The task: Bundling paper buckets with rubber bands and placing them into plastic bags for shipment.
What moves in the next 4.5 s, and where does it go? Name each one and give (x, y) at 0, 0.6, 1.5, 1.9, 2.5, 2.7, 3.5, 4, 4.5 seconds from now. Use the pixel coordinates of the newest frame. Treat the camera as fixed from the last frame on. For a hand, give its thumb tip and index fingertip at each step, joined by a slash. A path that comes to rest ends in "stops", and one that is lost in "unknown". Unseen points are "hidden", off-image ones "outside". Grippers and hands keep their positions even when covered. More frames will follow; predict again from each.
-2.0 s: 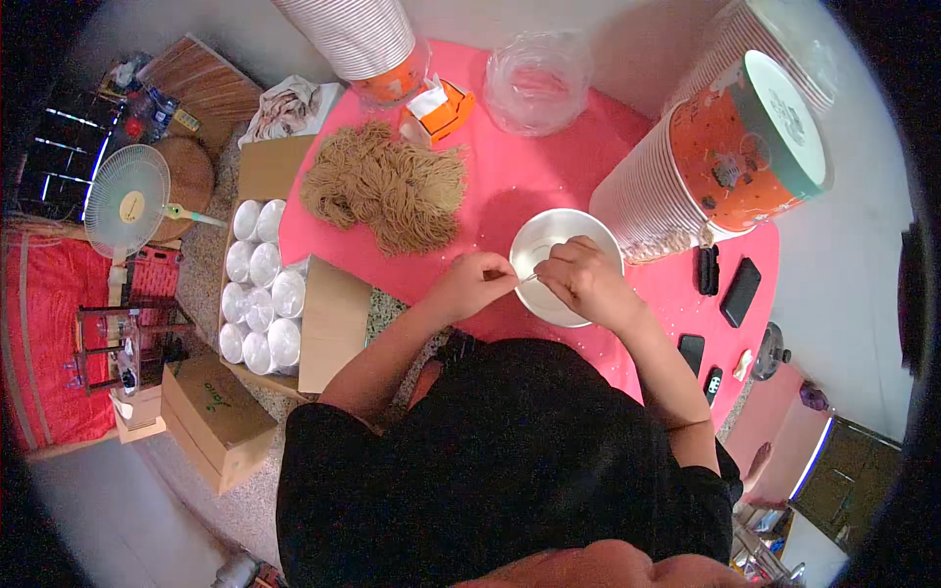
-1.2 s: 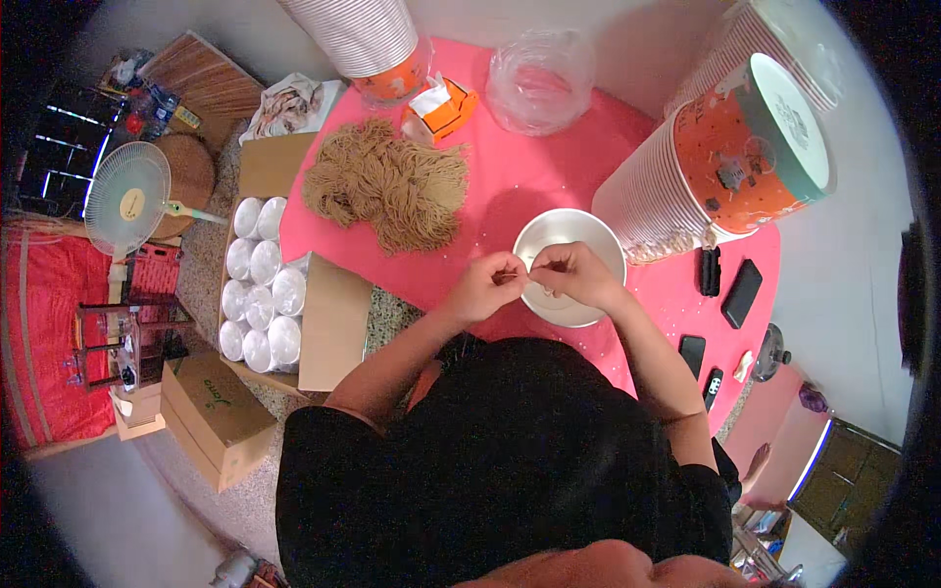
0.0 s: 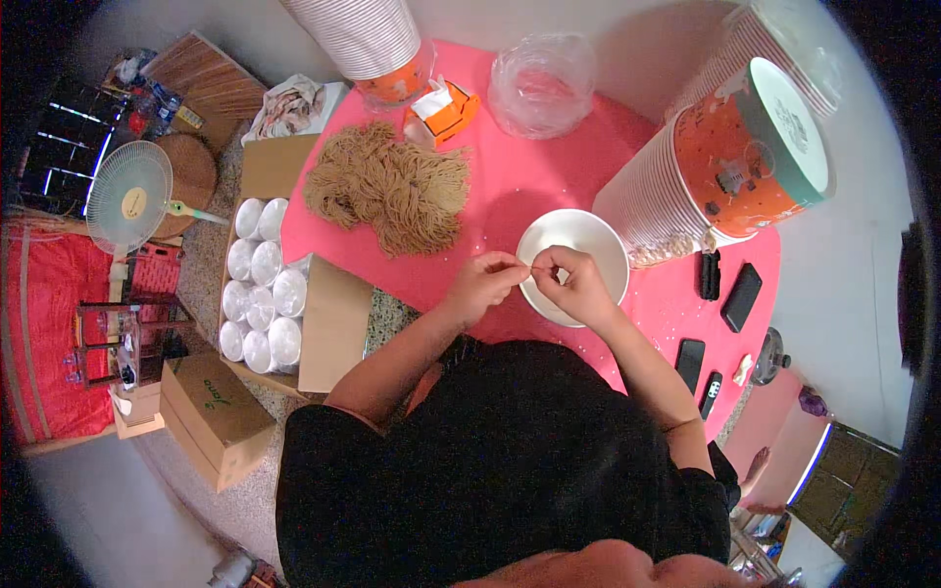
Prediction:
orange printed paper bucket: (572, 266) (572, 266) (561, 262) (567, 262) (542, 249) (542, 249) (546, 247) (574, 235) (570, 244)
piece of tan twine: (531, 269) (532, 269) (533, 263) (541, 244) (576, 236) (578, 240) (571, 229) (593, 230) (608, 242)
left hand: (523, 269)/(525, 268) (512, 269)/(510, 267) (510, 272)/(505, 267) (516, 281)/(500, 284) (550, 249)/(562, 259) (533, 292)/(538, 312) (513, 282)/(518, 268) (512, 291)/(525, 275) (503, 298)/(520, 283)
right hand: (538, 277)/(541, 273) (549, 279)/(554, 277) (551, 266)/(549, 270) (564, 245)/(561, 251) (589, 212)/(579, 215) (619, 177)/(610, 182) (555, 271)/(554, 268) (567, 278)/(572, 272) (574, 284)/(579, 278)

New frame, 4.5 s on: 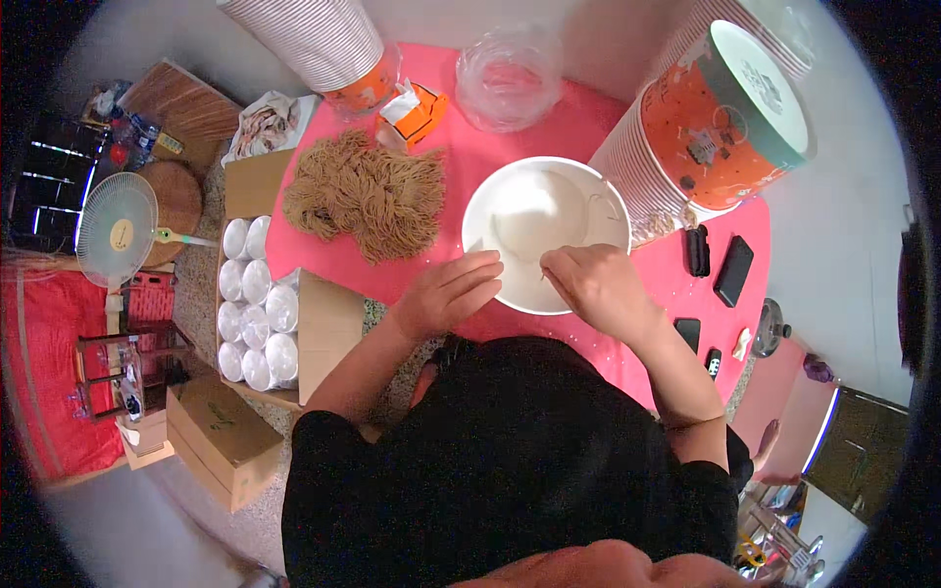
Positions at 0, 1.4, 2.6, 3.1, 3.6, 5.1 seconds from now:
piece of tan twine: (585, 228) (547, 234) (552, 232) (549, 233) (536, 249) (519, 232)
left hand: (484, 295)/(499, 278) (499, 296)/(504, 285) (498, 301)/(503, 290) (502, 301)/(505, 291) (505, 264)/(511, 248) (506, 241)/(507, 247)
right hand: (554, 274)/(558, 268) (527, 285)/(532, 277) unknown

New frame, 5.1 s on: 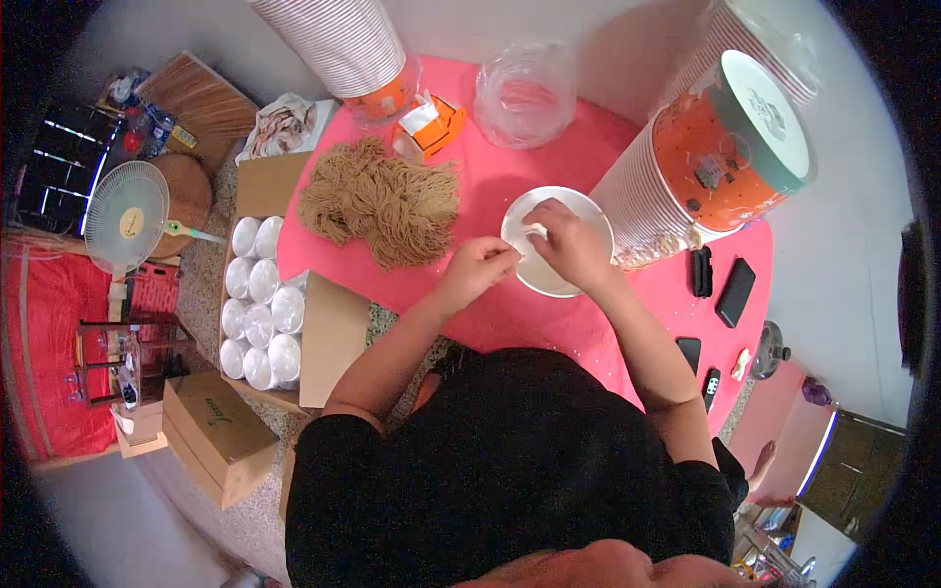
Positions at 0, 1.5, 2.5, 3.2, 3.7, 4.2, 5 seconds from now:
orange printed paper bucket: (556, 241) (554, 241) (554, 241) (554, 241) (550, 244) (536, 254) (555, 257)
piece of tan twine: (529, 247) (521, 257) (516, 256) (522, 259) (525, 268) (530, 249) (565, 251)
left hand: (516, 254)/(517, 260) (514, 262)/(512, 257) (509, 255)/(510, 254) (508, 265)/(506, 256) (519, 275)/(515, 268) (500, 275)/(498, 267) (504, 293)/(504, 283)
right hand: (533, 240)/(531, 231) (522, 256)/(528, 261) (523, 256)/(521, 255) (543, 257)/(544, 258) (537, 277)/(541, 271) (570, 249)/(563, 231) (610, 228)/(610, 226)

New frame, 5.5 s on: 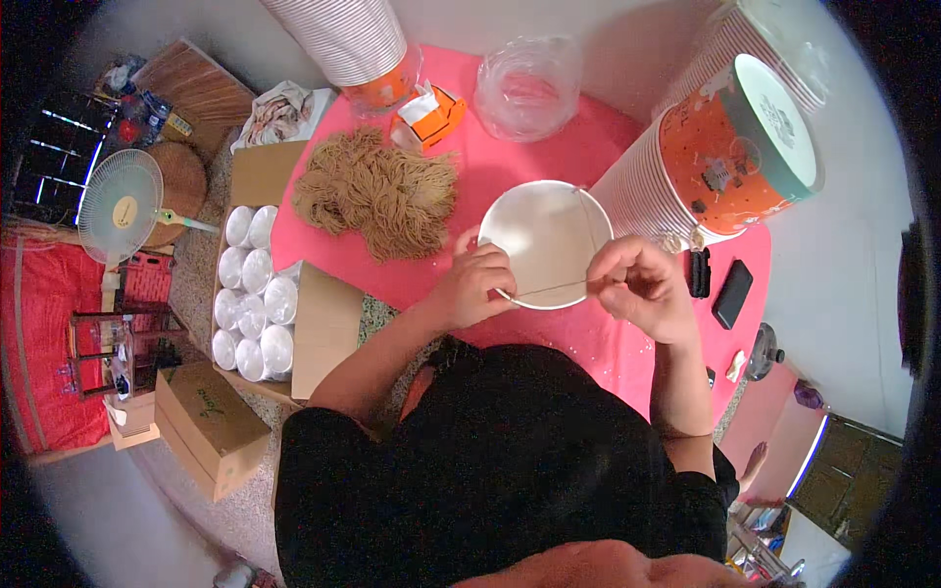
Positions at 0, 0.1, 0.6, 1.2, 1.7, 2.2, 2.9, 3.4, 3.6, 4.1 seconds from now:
orange printed paper bucket: (545, 244) (546, 241) (538, 267) (829, 186) (782, 136) (747, 150) stops
piece of tan twine: (576, 284) (583, 270) (540, 259) hidden hidden hidden hidden hidden hidden hidden
clear plastic bag: (528, 90) (528, 90) (528, 90) (528, 90) (528, 90) (528, 90) (527, 91) outside outside (733, 110)
left hand: (516, 306)/(509, 296) (520, 304)/(511, 295) (485, 263)/(474, 241) (772, 299)/outside (745, 172)/(725, 45) (695, 196)/(687, 77) (493, 72)/(456, 61) (704, 22)/outside (770, 69)/(802, 57) (654, 212)/(660, 208)
right hand: (600, 294)/(604, 273) (620, 266)/(626, 248) (614, 324)/(617, 280) unknown

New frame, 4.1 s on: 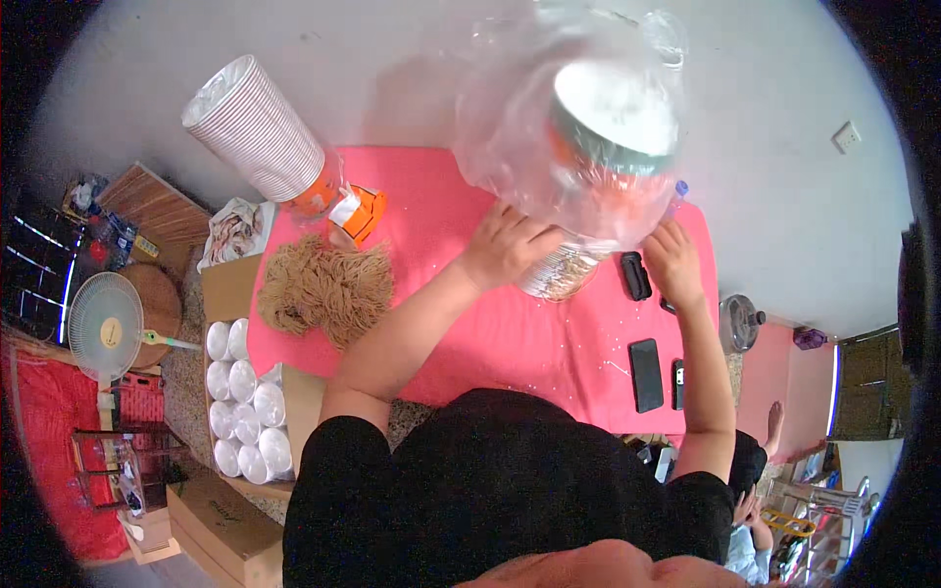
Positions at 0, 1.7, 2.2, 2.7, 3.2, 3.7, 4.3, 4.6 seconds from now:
stack of paper buckets with twine handles: (591, 198) (594, 203) (575, 202) (588, 200) (586, 198) (590, 202) (596, 207) (560, 214)
clear plastic bag: (570, 125) (605, 134) (618, 156) (608, 157) (596, 162) (600, 166) (607, 183) (563, 191)
left hand: (544, 241)/(548, 236) (533, 208)/(511, 165) (521, 242)/(479, 167) unknown
right hand: (650, 250)/(647, 240) (613, 227)/(611, 211) (634, 232)/(623, 227) (622, 223)/(621, 210) (613, 230)/(608, 214) (605, 235)/(601, 222) (583, 243)/(579, 234) (568, 258)/(565, 246)

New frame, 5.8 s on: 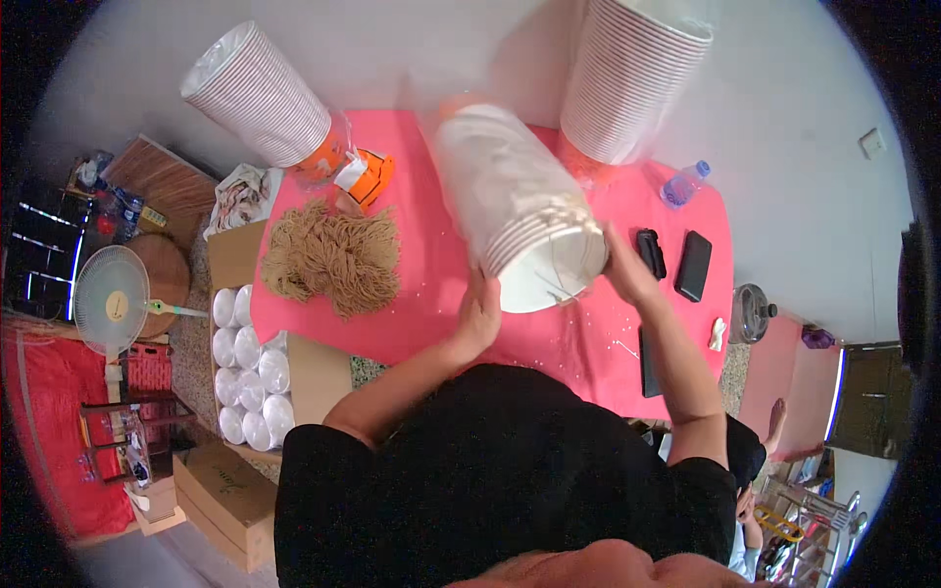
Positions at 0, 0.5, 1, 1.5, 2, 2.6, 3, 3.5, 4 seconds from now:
stack of paper buckets with twine handles: (515, 206) (485, 117) (511, 122) (495, 111) (503, 101) stops
clear plastic bag: (504, 179) (497, 149) (513, 161) (506, 156) (509, 147) (521, 172) (527, 169) (524, 174) (532, 180)
left hand: (491, 273)/(471, 245) (403, 30)/(404, 68) (422, 10)/(430, 35) (410, 24)/(407, 16) (391, 31)/(387, 31) (505, 146)/(511, 175) (516, 169)/(514, 179) (491, 187)/(484, 174) (523, 201)/(505, 176)
right hand: (605, 222)/(579, 215) (565, 30)/(572, 66) (617, 32)/(598, 73) (503, 51)/(538, 51) (632, 54)/(622, 62) (616, 75)/(608, 98) (605, 165)/(595, 141) (633, 154)/(628, 103) (569, 221)/(546, 174)

